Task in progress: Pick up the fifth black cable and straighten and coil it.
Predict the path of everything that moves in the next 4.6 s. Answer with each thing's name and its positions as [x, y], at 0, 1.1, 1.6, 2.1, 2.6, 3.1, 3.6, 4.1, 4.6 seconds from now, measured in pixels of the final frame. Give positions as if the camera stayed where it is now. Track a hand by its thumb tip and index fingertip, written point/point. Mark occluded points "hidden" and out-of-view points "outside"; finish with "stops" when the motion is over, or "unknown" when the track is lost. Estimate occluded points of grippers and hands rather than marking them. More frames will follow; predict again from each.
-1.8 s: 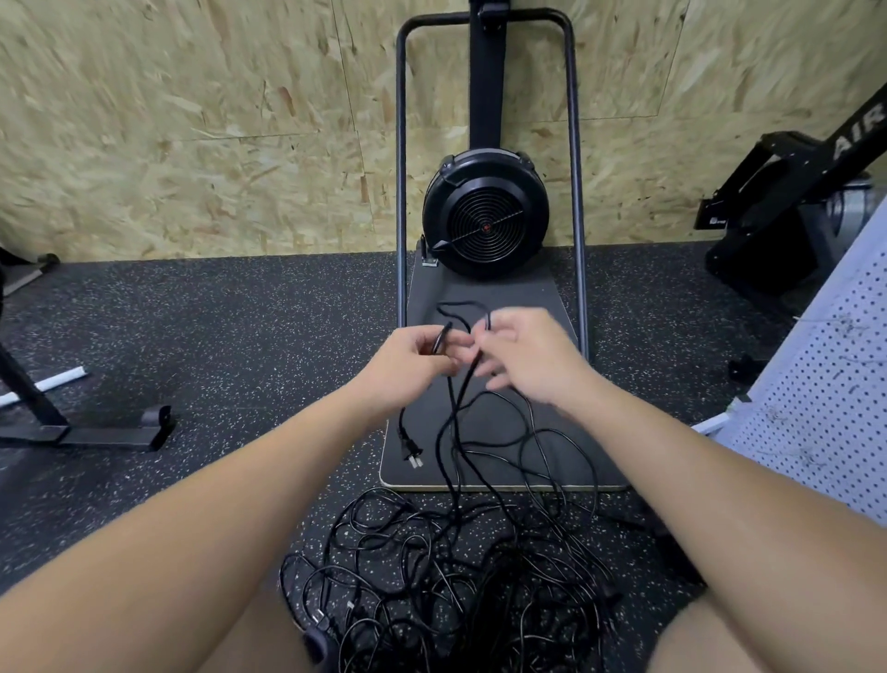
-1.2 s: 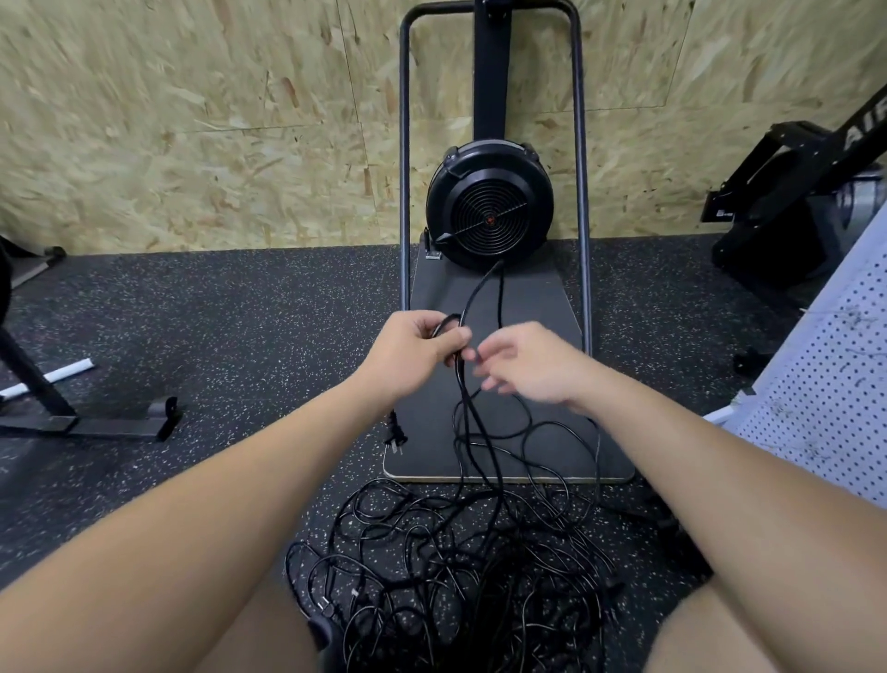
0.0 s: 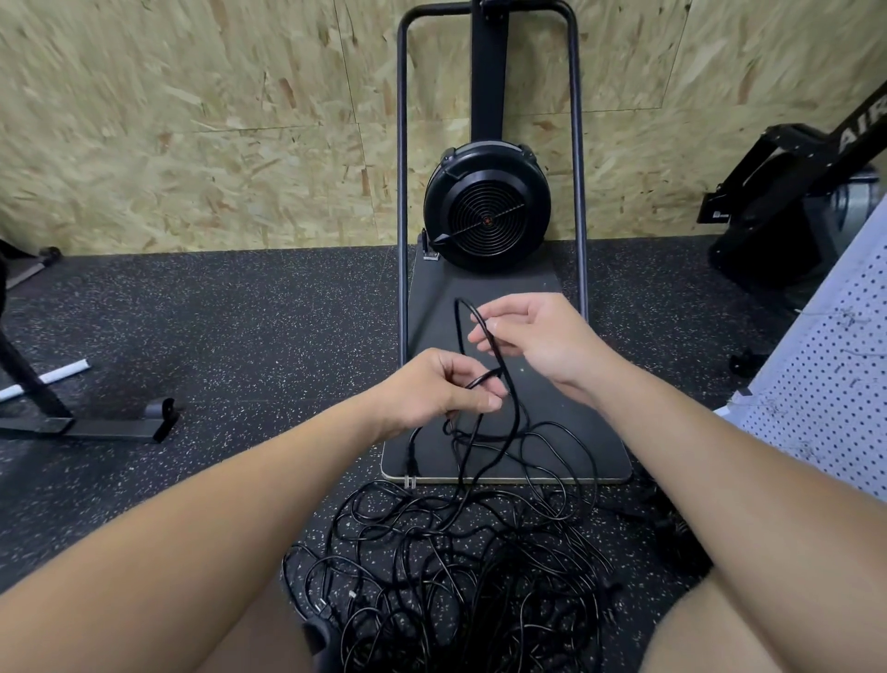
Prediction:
black power cable with plug: [496, 372] [465, 371] [488, 374] [462, 372] [469, 369] [491, 370] [484, 341] [478, 354] [477, 347]
left hand: [494, 404]/[496, 395] [455, 319]/[457, 340] [492, 414]/[503, 401] [466, 338]/[458, 351] [435, 373]/[454, 354] [497, 369]/[502, 375] [486, 339]/[485, 336] [466, 326]/[471, 336] [474, 368]/[479, 373]
right hand: [496, 325]/[480, 320] [465, 421]/[458, 431] [493, 301]/[483, 319] [473, 409]/[478, 405] [497, 312]/[483, 322] [505, 301]/[495, 311] [510, 327]/[508, 317] [496, 330]/[496, 345] [526, 310]/[515, 323]

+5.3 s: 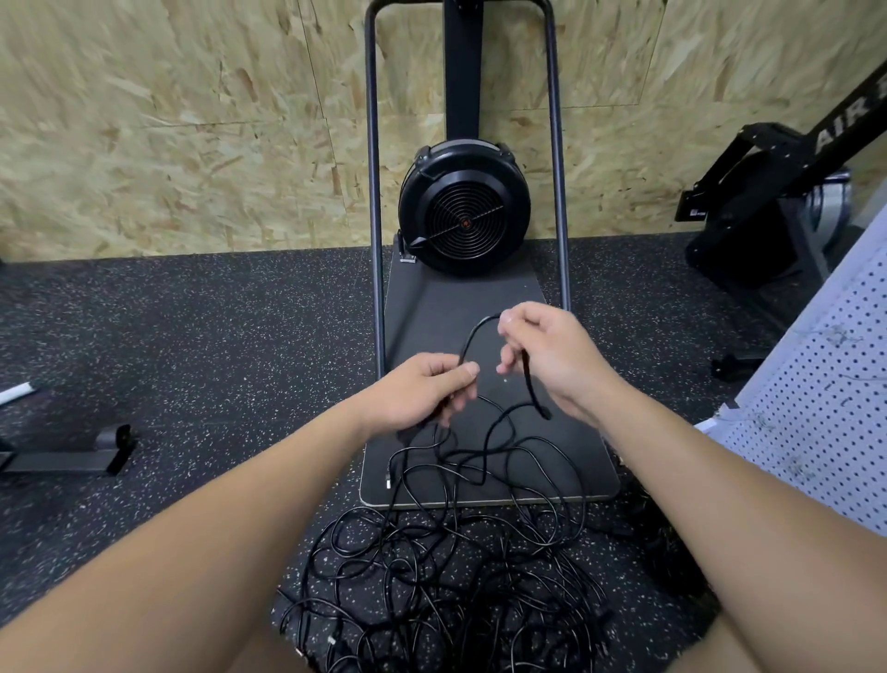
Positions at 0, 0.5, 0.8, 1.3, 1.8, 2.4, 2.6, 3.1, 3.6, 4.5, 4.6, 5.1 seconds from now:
black power cable with plug: [468, 347] [482, 355] [454, 360] [434, 360] [396, 354] [442, 364] [441, 364] [474, 366] [488, 379] [451, 351] [442, 344] [425, 363]
left hand: [476, 369]/[469, 399] [492, 368]/[511, 387] [470, 342]/[486, 351] [434, 357]/[451, 360] [400, 343]/[411, 351] [453, 361]/[464, 371] [450, 361]/[461, 366] [497, 386]/[485, 390] [508, 397]/[516, 396] [469, 344]/[478, 366] [459, 335]/[467, 354] [441, 343]/[435, 387]
right hand: [507, 319]/[506, 341] [519, 318]/[507, 325] [488, 369]/[466, 385] [444, 422]/[452, 420] [490, 419]/[491, 429] [489, 394]/[483, 371] [489, 398]/[495, 399] [521, 315]/[520, 325] [526, 305]/[521, 327] [486, 362]/[469, 383] [463, 431]/[452, 428] [457, 401]/[457, 392]

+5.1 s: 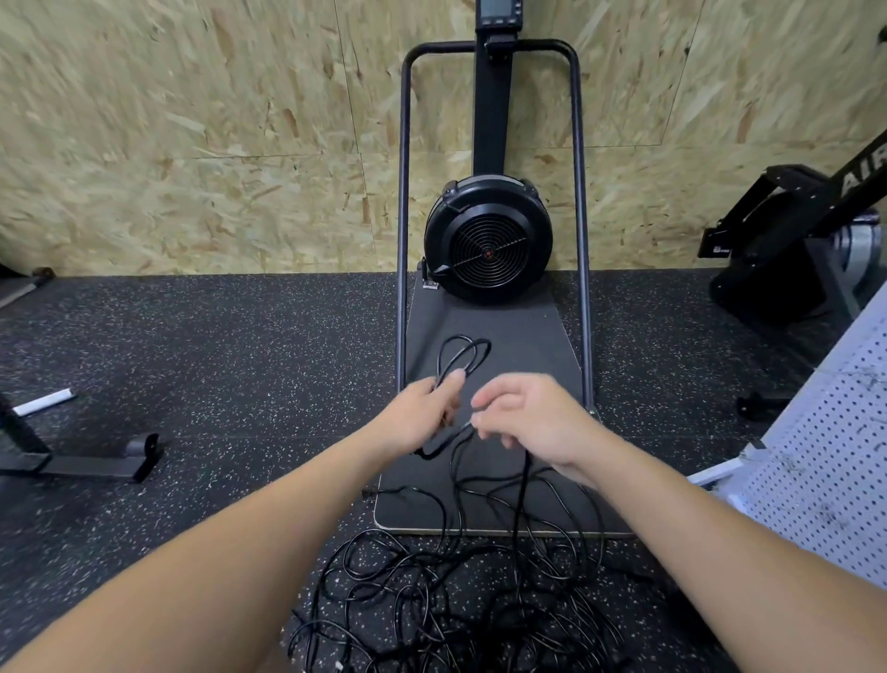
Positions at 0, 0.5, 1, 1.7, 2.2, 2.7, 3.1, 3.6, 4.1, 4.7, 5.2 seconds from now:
black power cable with plug: [449, 386] [481, 394] [451, 376] [497, 400] [502, 408] [519, 401] [514, 404] [454, 363] [470, 391] [446, 369] [497, 404]
left hand: [465, 367]/[457, 410] [487, 367]/[502, 424] [458, 348]/[476, 388] [516, 413]/[505, 433] [517, 405]/[529, 429] [541, 401]/[548, 446] [531, 411]/[538, 441] [472, 351]/[480, 374] [482, 364]/[483, 422] [486, 361]/[477, 383] [542, 438]/[538, 435]
right hand: [479, 425]/[479, 416] [503, 391]/[503, 374] [516, 393]/[505, 408] [514, 375]/[515, 389] [523, 360]/[528, 388] [548, 309]/[551, 349] [537, 315]/[537, 361] [490, 497]/[475, 472] [473, 411]/[477, 414] [516, 436]/[522, 445] [523, 347]/[522, 376]

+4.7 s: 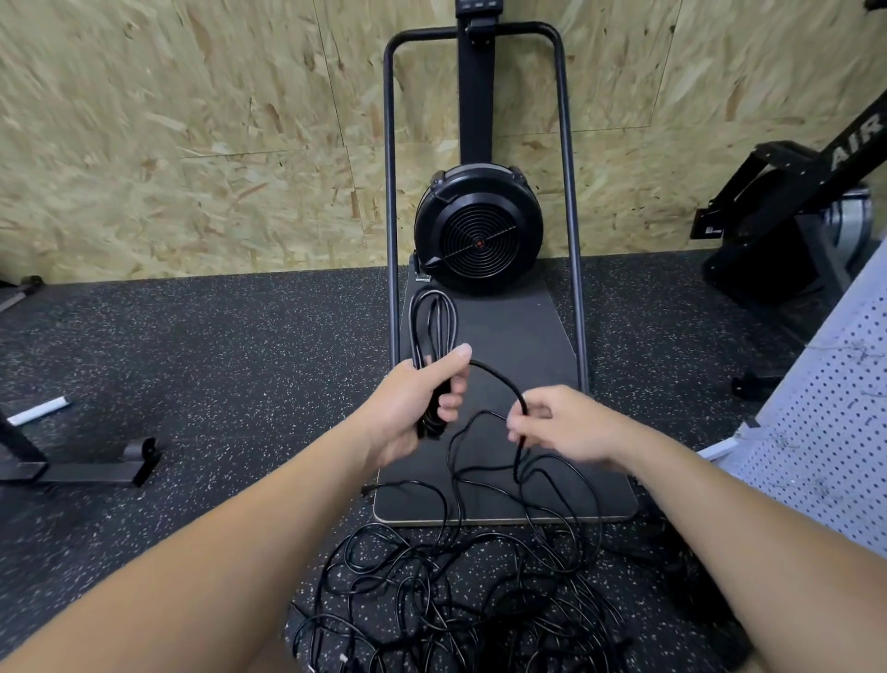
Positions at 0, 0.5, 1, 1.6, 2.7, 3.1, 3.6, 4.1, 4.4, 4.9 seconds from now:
black power cable with plug: [434, 361] [485, 393] [495, 392] [444, 358] [445, 362] [487, 389] [487, 384] [445, 350] [411, 337] [469, 383]
left hand: [473, 351]/[464, 373] [531, 425]/[526, 422] [516, 416]/[508, 439] [474, 359]/[482, 368] [485, 374]/[466, 380] [528, 426]/[505, 428] [513, 394]/[515, 415] [475, 344]/[482, 366] [438, 331]/[445, 352] [502, 375]/[501, 403]
right hand: [507, 424]/[513, 433] [509, 335]/[509, 364] [507, 338]/[527, 363] [509, 465]/[483, 445] [514, 405]/[516, 420] [506, 339]/[499, 358] [521, 326]/[526, 326] [470, 468]/[449, 456] [479, 439]/[502, 455] [478, 396]/[504, 393]

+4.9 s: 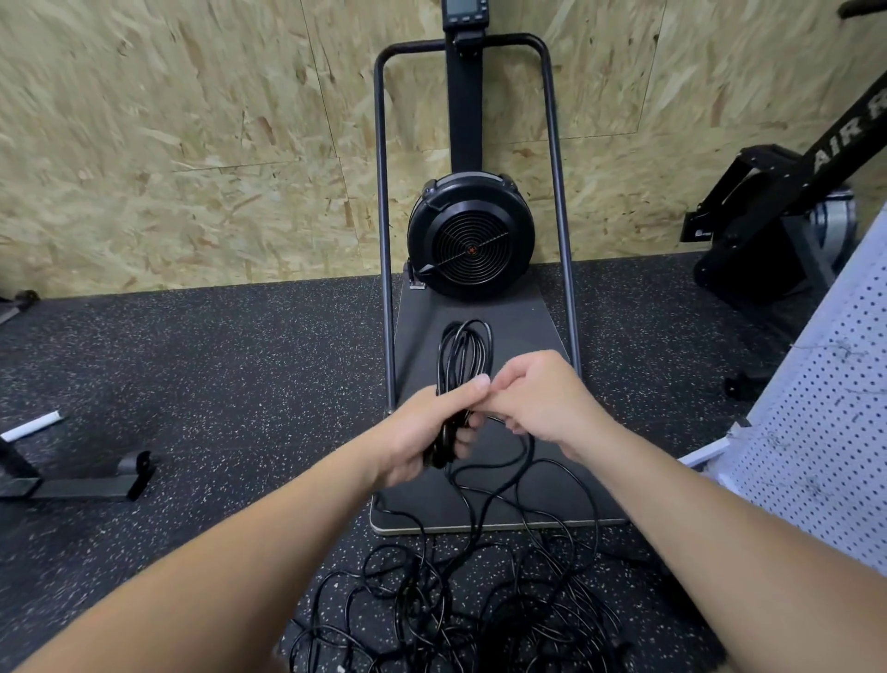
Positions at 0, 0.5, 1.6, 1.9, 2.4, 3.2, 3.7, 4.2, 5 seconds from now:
black power cable with plug: [459, 389] [422, 362] [436, 360] [409, 353] [457, 405] [418, 365] [443, 389] [469, 408] [482, 402]
left hand: [491, 380]/[491, 408] [461, 363]/[448, 380] [463, 355]/[468, 381] [434, 343]/[439, 367] [479, 370]/[489, 424] [450, 392]/[454, 381] [483, 422]/[478, 408] [500, 447]/[494, 437] [485, 422]/[506, 432]
right hand: [467, 401]/[493, 397] [496, 402]/[499, 419] [459, 488]/[448, 467] [462, 481]/[473, 501] [459, 410]/[488, 393] [505, 413]/[500, 425] [494, 361]/[488, 377] [492, 361]/[492, 367] [497, 391]/[497, 395]

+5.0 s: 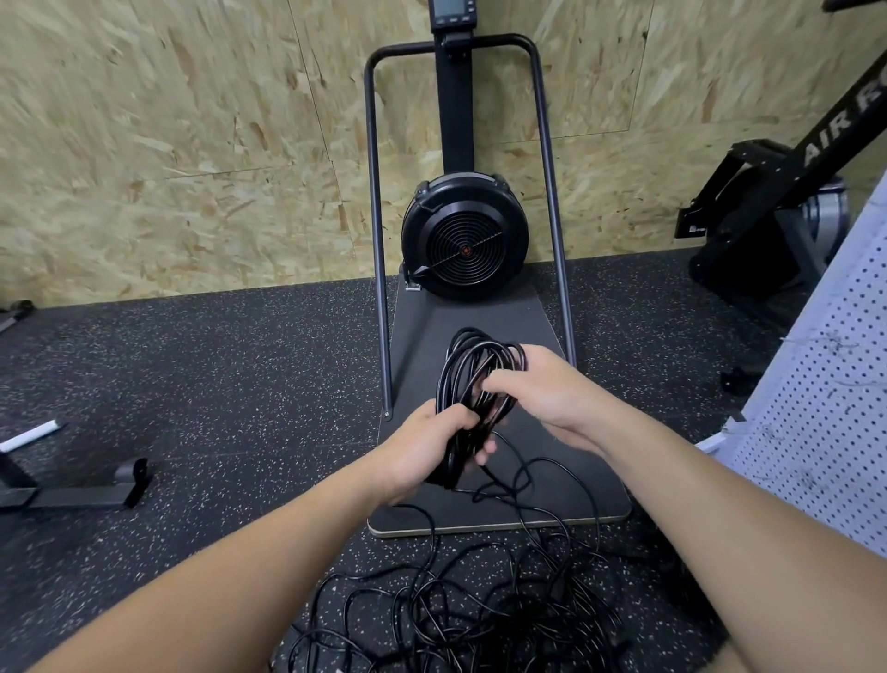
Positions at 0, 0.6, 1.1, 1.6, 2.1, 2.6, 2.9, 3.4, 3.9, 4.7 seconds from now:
black power cable with plug: [471, 402] [474, 404] [476, 406] [487, 406] [493, 404] [486, 406] [441, 358] [422, 369] [453, 380] [468, 382]
left hand: [474, 422]/[496, 432] [473, 419]/[495, 436] [464, 411]/[491, 421] [471, 433]/[499, 429] [522, 447]/[517, 467] [499, 419]/[502, 443] [464, 359]/[474, 372] [439, 350]/[440, 387] [480, 379]/[475, 390] [497, 400]/[497, 409]
right hand: [486, 391]/[485, 395] [478, 397]/[479, 383] [487, 384]/[494, 398] [493, 384]/[485, 383] [486, 317]/[481, 338] [488, 323]/[474, 355] [458, 402]/[461, 416] [465, 405]/[466, 412] [494, 368]/[499, 358] [499, 319]/[498, 345]

